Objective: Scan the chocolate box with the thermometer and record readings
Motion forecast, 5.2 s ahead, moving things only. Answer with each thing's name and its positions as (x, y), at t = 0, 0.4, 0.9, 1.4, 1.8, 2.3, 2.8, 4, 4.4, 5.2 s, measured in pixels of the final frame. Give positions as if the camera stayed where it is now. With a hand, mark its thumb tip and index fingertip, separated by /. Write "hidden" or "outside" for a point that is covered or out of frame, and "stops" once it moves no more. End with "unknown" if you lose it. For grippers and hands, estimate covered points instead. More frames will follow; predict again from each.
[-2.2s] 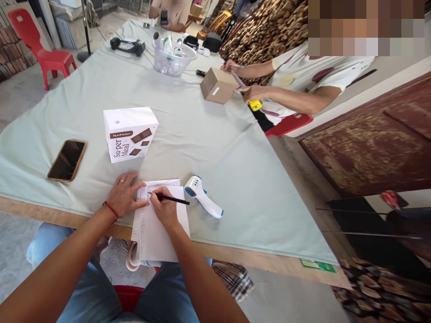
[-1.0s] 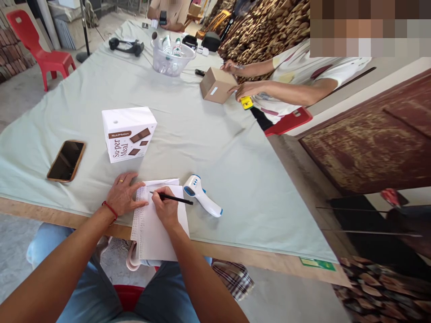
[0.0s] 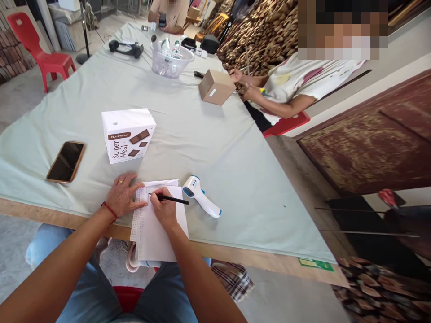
white Super Meal chocolate box: (129, 136) (129, 136) (129, 136) (129, 136) (129, 136) (129, 136) (124, 131) (121, 159) stops
white and blue infrared thermometer: (201, 196) (201, 196) (201, 196) (201, 196) (201, 196) (195, 189) (193, 188) (148, 173) (143, 163) (142, 163)
black pen: (171, 198) (173, 199) (172, 199) (180, 204) (168, 201) stops
left hand: (146, 204)/(144, 187) (146, 204)/(143, 186) (146, 204)/(143, 186) (145, 203)/(142, 186) (141, 200)/(140, 184) (127, 176)/(116, 171) (120, 156)/(106, 142) (116, 174)/(109, 164) stops
right hand: (154, 195)/(154, 198) (156, 194)/(156, 196) (155, 195)/(155, 197) (165, 191)/(162, 190) (183, 192)/(172, 180) (194, 194)/(199, 187) (194, 193)/(199, 184) (138, 180)/(138, 189) (129, 168)/(130, 174) (131, 168)/(130, 174)

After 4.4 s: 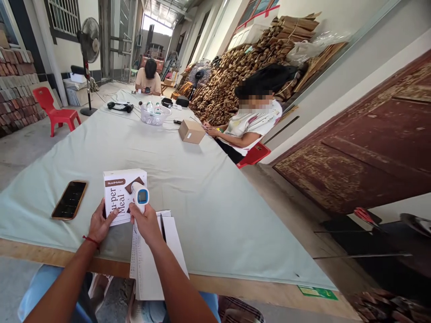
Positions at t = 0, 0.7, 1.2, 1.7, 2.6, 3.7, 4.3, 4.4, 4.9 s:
white Super Meal chocolate box: (125, 195) (126, 194) (127, 193) (129, 195) (121, 171) (119, 174) stops
white and blue infrared thermometer: (141, 198) (140, 198) (142, 200) (177, 230) (209, 249) (188, 218) (194, 227) stops
black pen: (163, 228) (163, 228) (163, 228) (163, 228) (163, 228) (163, 228) (165, 231) (166, 232) (167, 243)
left hand: (117, 209)/(113, 200) (118, 208)/(113, 199) (117, 207)/(112, 198) (117, 207)/(110, 197) (113, 186)/(100, 178) (138, 235)/(140, 217) stops
right hand: (130, 203)/(131, 208) (131, 202)/(131, 207) (131, 205)/(132, 210) (168, 234)/(167, 245) (198, 253)/(197, 263) (187, 225)/(190, 216) (161, 225)/(158, 212) (164, 226)/(156, 214) (165, 226)/(165, 221)

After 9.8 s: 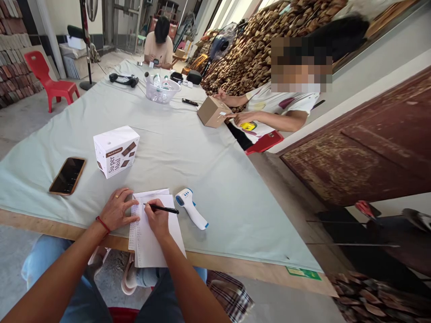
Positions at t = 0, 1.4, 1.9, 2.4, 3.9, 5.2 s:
white Super Meal chocolate box: (116, 152) (116, 152) (116, 152) hidden (119, 171) hidden
white and blue infrared thermometer: (191, 208) (191, 208) (191, 208) (187, 202) (134, 196) (194, 217)
right hand: (148, 205)/(148, 206) (149, 205)/(149, 206) (169, 202)/(161, 190) (185, 208)/(188, 203) (129, 198)/(130, 208) (188, 224)/(185, 227)

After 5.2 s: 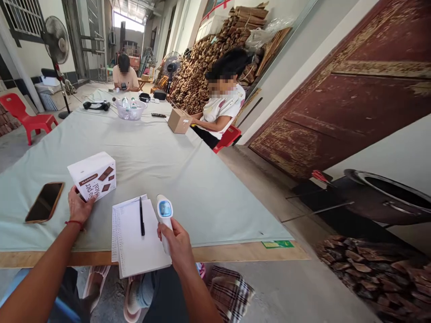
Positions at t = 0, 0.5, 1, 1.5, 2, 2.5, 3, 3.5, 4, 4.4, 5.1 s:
black pen: (141, 216) (141, 216) (141, 216) (135, 209) (144, 207) (144, 208) stops
right hand: (159, 224)/(160, 229) (160, 220)/(162, 210) (150, 212)/(151, 207) (138, 208)/(134, 195) (132, 201)/(128, 202) (130, 212)/(131, 212) (129, 212)/(130, 214) stops

